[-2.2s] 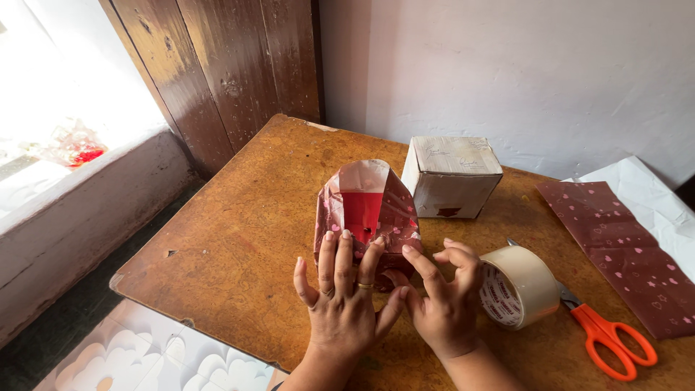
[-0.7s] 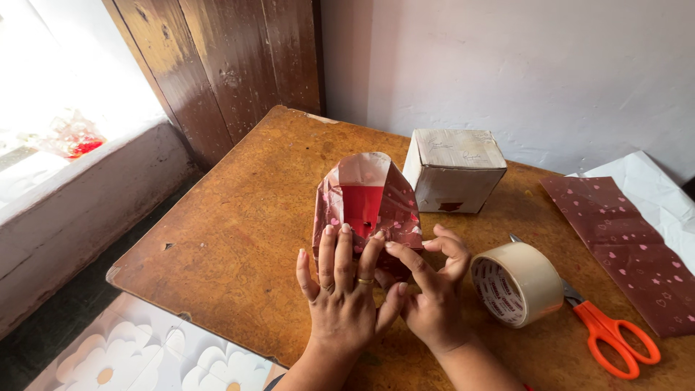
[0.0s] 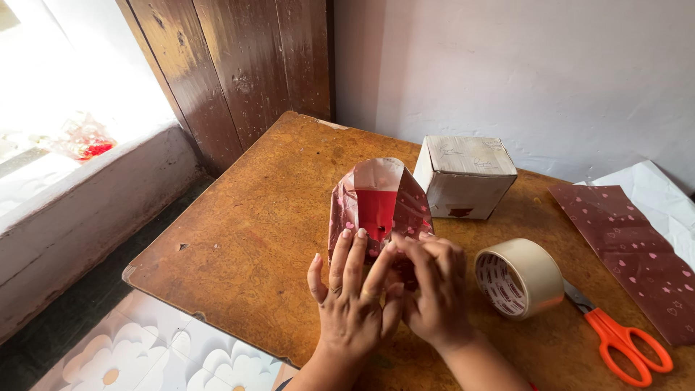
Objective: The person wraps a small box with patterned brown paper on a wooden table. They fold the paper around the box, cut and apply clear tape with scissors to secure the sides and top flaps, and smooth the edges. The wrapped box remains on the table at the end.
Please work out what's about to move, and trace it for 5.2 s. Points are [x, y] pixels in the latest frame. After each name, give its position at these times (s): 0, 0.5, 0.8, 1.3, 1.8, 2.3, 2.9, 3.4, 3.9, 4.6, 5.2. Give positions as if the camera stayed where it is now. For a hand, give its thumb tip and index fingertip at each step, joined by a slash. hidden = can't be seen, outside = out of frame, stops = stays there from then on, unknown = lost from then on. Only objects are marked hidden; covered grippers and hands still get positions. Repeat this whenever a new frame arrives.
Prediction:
left hand: [397, 282]/[386, 241] [397, 289]/[356, 250] [402, 294]/[370, 263] [368, 288]/[317, 244] [379, 286]/[333, 241] [385, 286]/[348, 240] [385, 282]/[352, 240] [383, 283]/[356, 240] [386, 283]/[351, 238] [390, 292]/[357, 244] [495, 281]/[459, 233]
right hand: [390, 275]/[399, 234] [357, 270]/[364, 234] [355, 270]/[360, 237] [355, 275]/[362, 238] [354, 264]/[362, 239] [356, 266]/[364, 240] [355, 263]/[364, 238] [360, 266]/[366, 238] [380, 278]/[370, 238] [525, 273]/[574, 259] [550, 278]/[538, 270]

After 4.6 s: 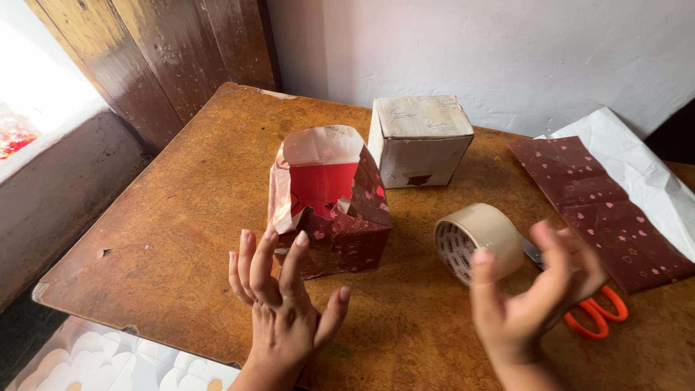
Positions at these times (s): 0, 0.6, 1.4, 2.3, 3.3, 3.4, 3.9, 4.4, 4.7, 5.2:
roll of clear tape: [478, 242] [479, 255] [523, 266] [479, 269] [490, 269] [488, 270] [485, 272] [489, 276] stops
orange-handled scissors: [561, 278] [561, 278] [561, 278] [561, 278] [561, 278] [561, 278] [561, 278] [557, 279] [570, 290] [592, 281]
left hand: [344, 285]/[298, 238] [459, 256]/[420, 209] [463, 237]/[481, 265] [432, 219]/[448, 238] [497, 202]/[487, 201] [496, 199]/[484, 199] [493, 282]/[498, 197] [493, 289]/[510, 205] [492, 294]/[509, 205] [490, 295]/[506, 200]
right hand: [485, 248]/[535, 228] [514, 247]/[501, 239] [615, 257]/[558, 294] [501, 277]/[480, 255] [484, 271]/[471, 261] [484, 272]/[471, 262] [538, 268]/[526, 254] [582, 319]/[578, 274] [594, 321]/[582, 277] [600, 319]/[601, 287]

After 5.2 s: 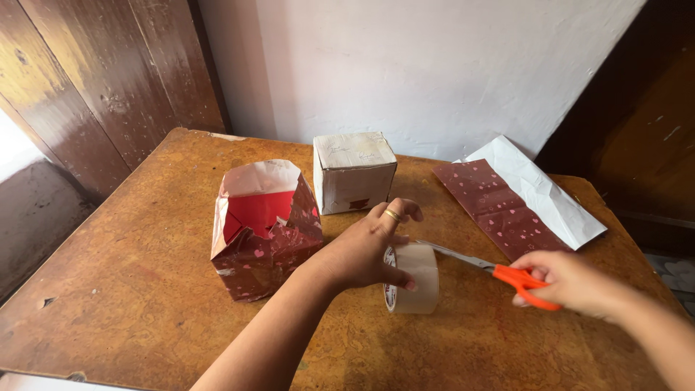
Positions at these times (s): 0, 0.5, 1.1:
orange-handled scissors: [503, 273] [553, 279] [490, 253]
right hand: [514, 304]/[513, 277] [590, 329]/[550, 266] [519, 280]/[494, 245]

